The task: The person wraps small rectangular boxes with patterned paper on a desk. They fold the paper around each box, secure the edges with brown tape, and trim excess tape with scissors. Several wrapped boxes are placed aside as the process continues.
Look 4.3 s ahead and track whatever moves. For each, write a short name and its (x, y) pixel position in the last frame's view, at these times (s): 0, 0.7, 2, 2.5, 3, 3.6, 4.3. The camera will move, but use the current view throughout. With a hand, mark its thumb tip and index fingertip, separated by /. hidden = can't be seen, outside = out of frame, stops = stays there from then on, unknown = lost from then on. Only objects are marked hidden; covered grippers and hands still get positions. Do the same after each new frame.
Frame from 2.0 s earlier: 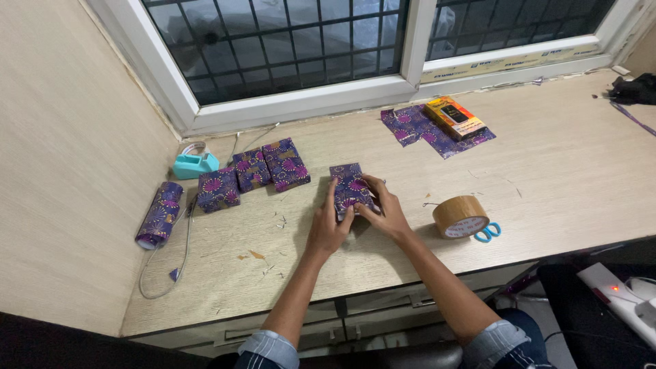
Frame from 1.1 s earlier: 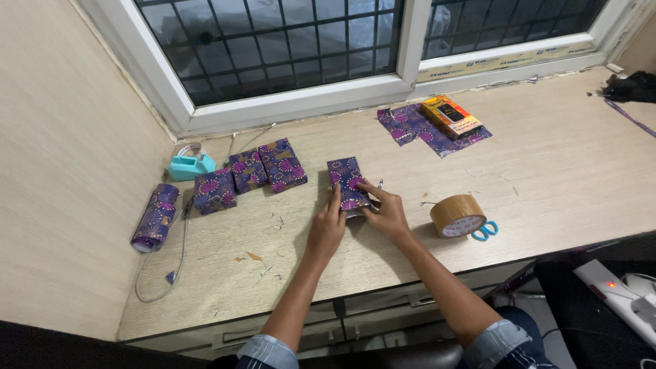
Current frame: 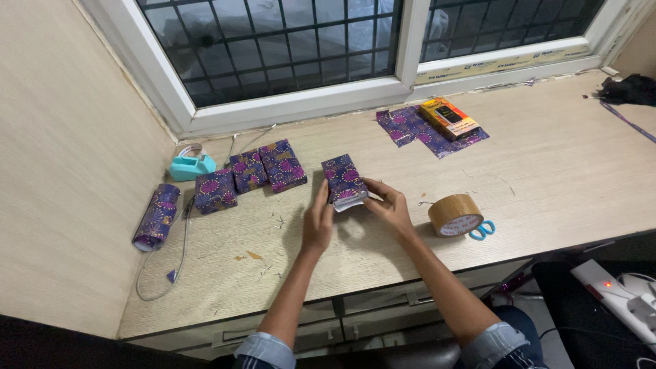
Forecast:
left hand: (327, 202)/(324, 181) (327, 202)/(327, 183) (340, 209)/(337, 195) (342, 209)/(337, 193) (338, 211)/(335, 197) (337, 211)/(331, 194) (336, 212)/(335, 204)
right hand: (365, 201)/(365, 179) (364, 197)/(361, 182) (361, 208)/(362, 200) (361, 208)/(364, 202) (359, 211)/(361, 204) (361, 209)/(358, 199) (360, 210)/(357, 208)

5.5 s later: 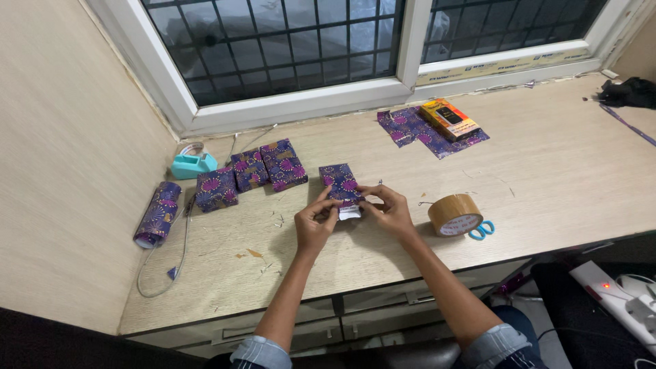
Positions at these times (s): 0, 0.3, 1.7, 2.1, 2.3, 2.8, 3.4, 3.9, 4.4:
box wrapped in purple patterned paper: (340, 188) (339, 188) (343, 188) (343, 187) (344, 187) (345, 191) (351, 196) stops
brown tape roll: (455, 214) (455, 214) (455, 214) (455, 214) (455, 214) (455, 214) (455, 214) (440, 217) (400, 235)
left hand: (335, 210)/(339, 204) (335, 211)/(338, 204) (343, 210)/(342, 206) (345, 210)/(342, 203) (345, 218)/(340, 210) (345, 216)/(345, 211) (349, 225)/(349, 212) (348, 221)/(344, 207) (393, 231)/(383, 213)
right hand: (363, 205)/(361, 197) (364, 204)/(360, 200) (364, 206)/(363, 202) (365, 208)/(364, 197) (368, 212)/(364, 202) (369, 216)/(364, 203) (415, 228)/(422, 219) (457, 217)/(481, 197) (412, 232)/(422, 221)

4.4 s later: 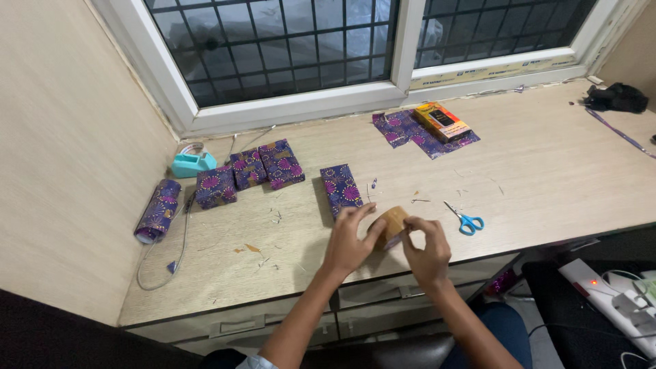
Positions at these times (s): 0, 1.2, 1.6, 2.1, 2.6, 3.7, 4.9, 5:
left hand: (384, 225)/(374, 208) (375, 235)/(380, 205) (375, 234)/(376, 205) (380, 234)/(376, 205) stops
right hand: (402, 226)/(411, 215) (387, 234)/(385, 222) (388, 232)/(386, 222) (389, 230)/(390, 222) (391, 231)/(390, 225) (391, 227)/(391, 220) (394, 231)/(394, 225) (395, 231)/(395, 223)

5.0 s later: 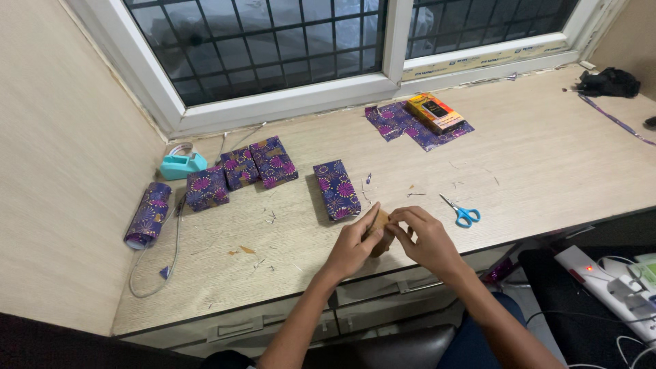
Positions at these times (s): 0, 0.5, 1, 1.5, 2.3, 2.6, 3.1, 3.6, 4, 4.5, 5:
brown tape roll: (380, 233) (377, 232) (377, 226) (382, 223) (376, 215) (370, 213) stops
thin strip of brown tape: hidden hidden (403, 201) (420, 197) (401, 210) (444, 185) (421, 214) (414, 219) stops
left hand: (381, 231)/(377, 204) (381, 233)/(386, 216) (375, 234)/(375, 202) (376, 238)/(376, 215) (372, 241)/(374, 220) (368, 238)/(366, 220) (370, 237)/(363, 219) (370, 237)/(363, 217) (370, 237)/(363, 217) (371, 238)/(365, 218) (369, 231)/(370, 226)
right hand: (392, 229)/(392, 221) (391, 223)/(392, 218) (412, 200)/(409, 199) (436, 189)/(429, 197) (405, 208)/(406, 204) (448, 185)/(444, 182) (420, 218)/(423, 214) (418, 227)/(425, 227) (430, 239)/(438, 237) (379, 242)/(383, 225) (378, 236)/(379, 228)

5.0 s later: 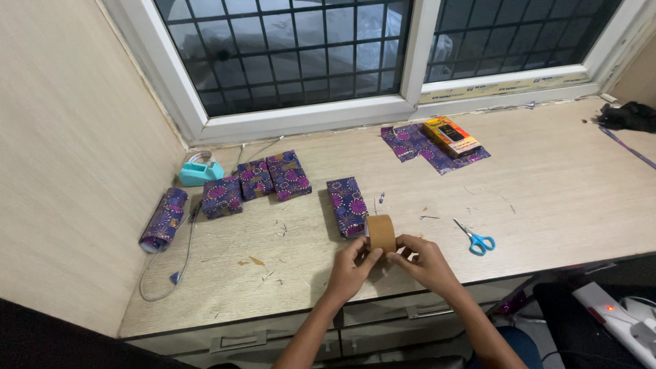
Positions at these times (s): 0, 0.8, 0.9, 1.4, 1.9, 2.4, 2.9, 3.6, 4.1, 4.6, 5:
brown tape roll: (380, 234) (383, 226) (384, 227) (383, 231) (383, 237) (383, 238) (384, 237) (396, 239) (393, 235) stops
left hand: (380, 251)/(381, 246) (379, 243)/(382, 232) (377, 241)/(380, 235) (379, 240)/(380, 247) (386, 249)/(383, 252) (383, 249)/(380, 255) (376, 243)/(374, 245) (391, 249)/(396, 234) (369, 230)/(360, 215) (381, 237)/(378, 231) (382, 239)/(383, 236)
right hand: (389, 257)/(389, 249) (393, 241)/(391, 236) (391, 242)/(391, 237) (390, 253)/(393, 247) (394, 265)/(394, 258) (402, 265)/(397, 253) (397, 263)/(397, 254) (421, 234)/(428, 215) (406, 244)/(404, 241) (403, 250)/(398, 247) (399, 254)/(400, 248)

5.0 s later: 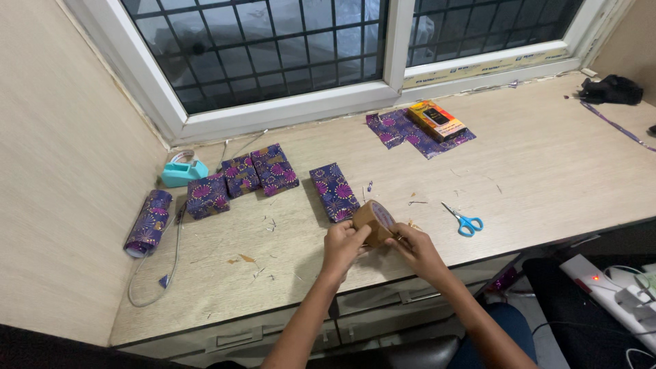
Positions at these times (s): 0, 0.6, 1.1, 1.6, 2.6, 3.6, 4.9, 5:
blue-handled scissors: (464, 221) (464, 221) (464, 221) (464, 221) (464, 221) (464, 221) (405, 241) (403, 242)
left hand: (368, 226)/(369, 223) (354, 229)/(361, 224) (364, 231)/(364, 226) (356, 230)/(361, 223) (368, 230)/(362, 230) (376, 226)/(373, 223) (369, 228)/(367, 220) (368, 226)/(367, 217)
right hand: (386, 240)/(387, 234) (383, 245)/(382, 235) (384, 245)/(385, 236) (385, 245)/(384, 236) (387, 246)/(388, 232) (446, 221)/(447, 215) (414, 254)/(407, 237) (409, 250)/(400, 243)

